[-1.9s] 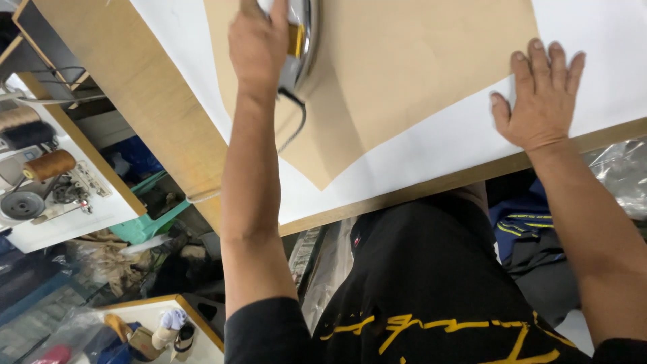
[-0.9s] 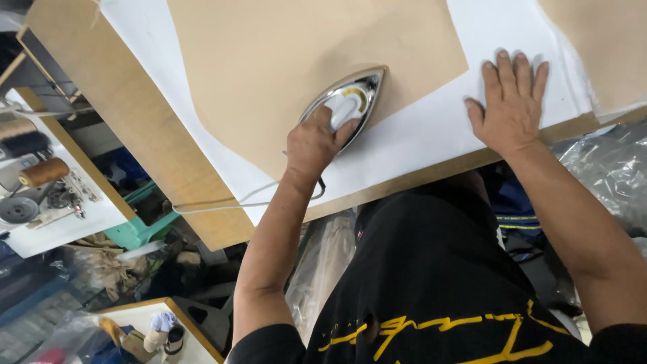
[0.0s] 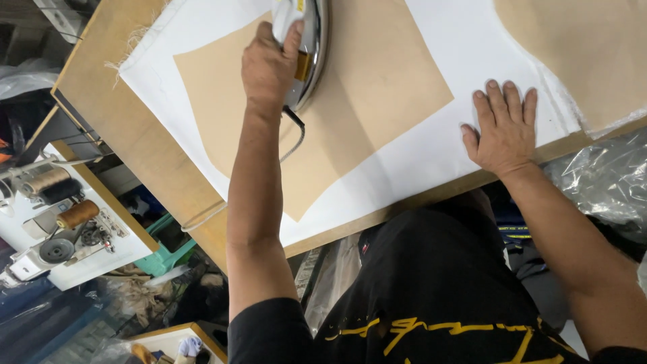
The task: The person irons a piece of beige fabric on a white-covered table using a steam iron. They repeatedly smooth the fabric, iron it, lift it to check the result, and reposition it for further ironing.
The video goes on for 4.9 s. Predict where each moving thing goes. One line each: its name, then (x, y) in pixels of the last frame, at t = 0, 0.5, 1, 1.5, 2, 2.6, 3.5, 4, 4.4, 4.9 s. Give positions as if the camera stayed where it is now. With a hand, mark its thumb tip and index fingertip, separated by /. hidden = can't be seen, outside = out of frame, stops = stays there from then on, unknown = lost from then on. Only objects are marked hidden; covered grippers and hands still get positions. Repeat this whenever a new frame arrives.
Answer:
chrome iron with white handle: (301, 38) (368, 119) (358, 67) outside (373, 22) (414, 99) (371, 29) (388, 19) (416, 59) (389, 122)
left hand: (301, 26)/(273, 33) (379, 136)/(350, 135) (362, 70)/(332, 76) outside/(318, 4) (378, 8)/(347, 32) (428, 111)/(392, 115) (372, 9)/(343, 38) outside/(358, 13) (415, 40)/(391, 58) (406, 128)/(381, 137)
right hand: (463, 124)/(478, 93) (468, 126)/(480, 91) (477, 125)/(486, 92) (481, 125)/(489, 94) (483, 123)/(490, 94) (487, 121)/(494, 92) (494, 122)/(499, 94) stops

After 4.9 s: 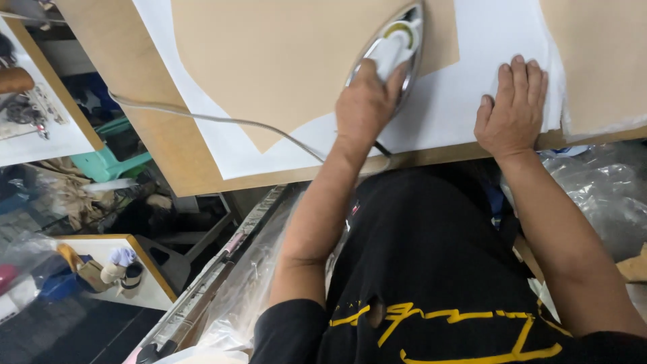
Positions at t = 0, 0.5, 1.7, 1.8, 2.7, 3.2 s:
chrome iron with white handle: (389, 61) (340, 64) (195, 21) (205, 4) outside (67, 59)
beige fabric piece: (303, 51) (303, 51) (303, 51) (303, 51) (291, 2) (303, 34)
left hand: (404, 72)/(376, 77) (343, 69)/(322, 76) (189, 8)/(182, 28) outside/(185, 4) (106, 4)/(105, 6) (86, 82)/(77, 78)
right hand: (487, 96)/(504, 66) (486, 97)/(501, 68) (465, 83)/(479, 60) (463, 73)/(477, 54) (465, 46)/(473, 55) (479, 38)/(497, 39)

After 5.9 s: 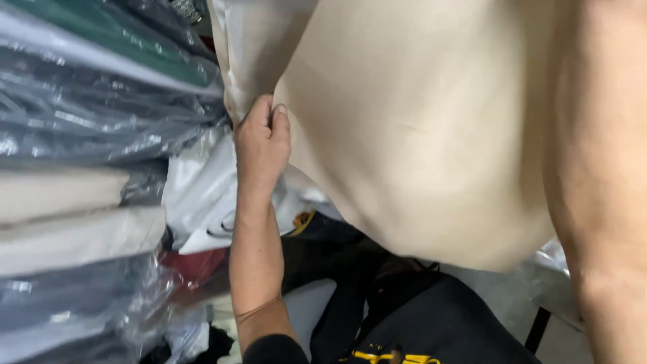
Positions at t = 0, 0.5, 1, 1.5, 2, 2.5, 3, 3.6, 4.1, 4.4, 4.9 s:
beige fabric piece: (414, 126) (365, 96) (399, 83) (402, 98) (400, 93) hidden hidden hidden hidden hidden hidden
left hand: (279, 110)/(284, 109) (264, 69)/(266, 71) (273, 70)/(267, 82) (282, 68)/(274, 79) (281, 66)/(272, 57) (520, 240)/(542, 217) outside outside outside outside outside

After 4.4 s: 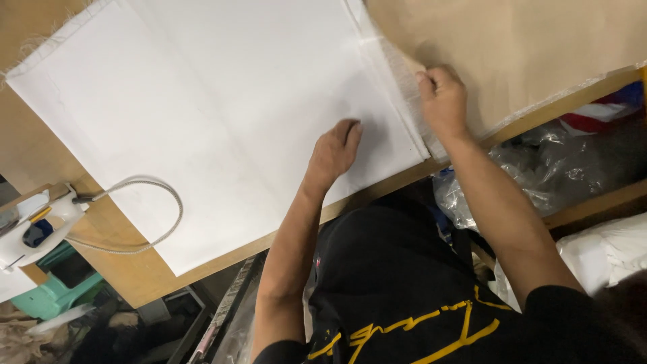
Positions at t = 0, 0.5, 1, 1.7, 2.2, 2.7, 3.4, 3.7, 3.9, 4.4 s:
chrome iron with white handle: (36, 226) (36, 226) (36, 226) (17, 232) outside (81, 284) (116, 156) (93, 127) (90, 120) (132, 161)
beige fabric piece: (511, 51) (439, 73) (270, 119) (237, 143) stops
left hand: (358, 126)/(358, 126) (308, 89)/(311, 92) (160, 174)/(170, 170) (40, 235)/(30, 234) outside (77, 294)/(74, 291) (112, 150)/(100, 157) (83, 114)/(72, 127) (70, 99)/(58, 106) (126, 151)/(110, 146)
right hand: (421, 76)/(422, 81) (329, 143)/(332, 137) (214, 182)/(203, 153) (185, 199)/(172, 167) (184, 203)/(175, 170) (192, 202)/(189, 167) (269, 186)/(285, 156) (294, 179)/(316, 156) (303, 177)/(321, 157) (299, 175)/(312, 158)

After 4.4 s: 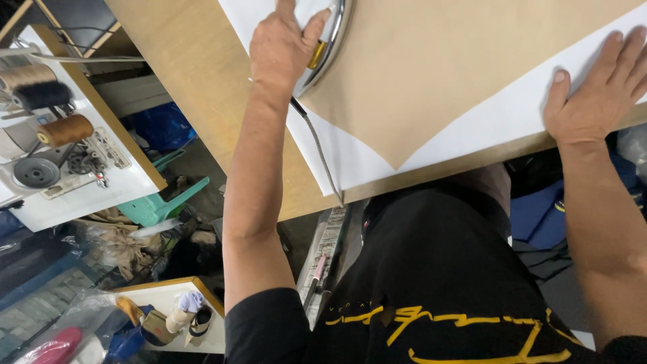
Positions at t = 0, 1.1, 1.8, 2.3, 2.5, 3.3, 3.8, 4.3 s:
chrome iron with white handle: (318, 35) (405, 140) (389, 62) outside outside outside (461, 23) (493, 72)
left hand: (325, 13)/(291, 11) (425, 161)/(394, 151) (403, 71)/(369, 60) outside outside outside (450, 18)/(401, 30) (480, 80)/(433, 72)
right hand: (559, 69)/(615, 35) (567, 70)/(604, 32) (562, 69)/(615, 34) (567, 66)/(621, 28) (597, 63)/(644, 29) outside outside outside

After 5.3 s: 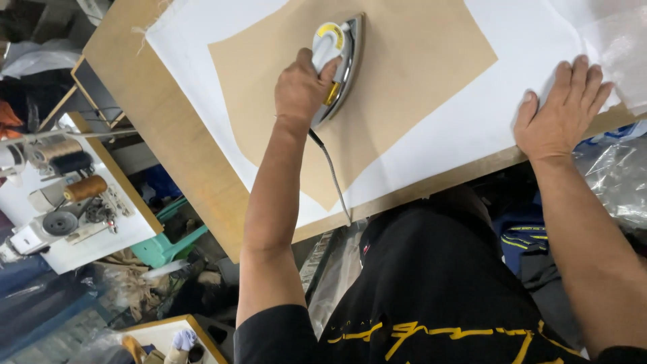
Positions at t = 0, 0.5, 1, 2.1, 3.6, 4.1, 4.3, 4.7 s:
chrome iron with white handle: (336, 67) (309, 17) (324, 36) (404, 105) outside (445, 46) (457, 61) (469, 89)
left hand: (337, 60)/(310, 68) outside/(286, 8) (326, 10)/(298, 4) (418, 117)/(386, 120) outside (455, 51)/(416, 51) (470, 72)/(430, 71) (488, 107)/(455, 105)
right hand: (533, 90)/(562, 63) (532, 89)/(562, 63) (534, 88)/(564, 61) outside/(553, 355) (543, 104)/(545, 79) (543, 101)/(543, 78) (543, 102)/(544, 78) (534, 104)/(541, 76)

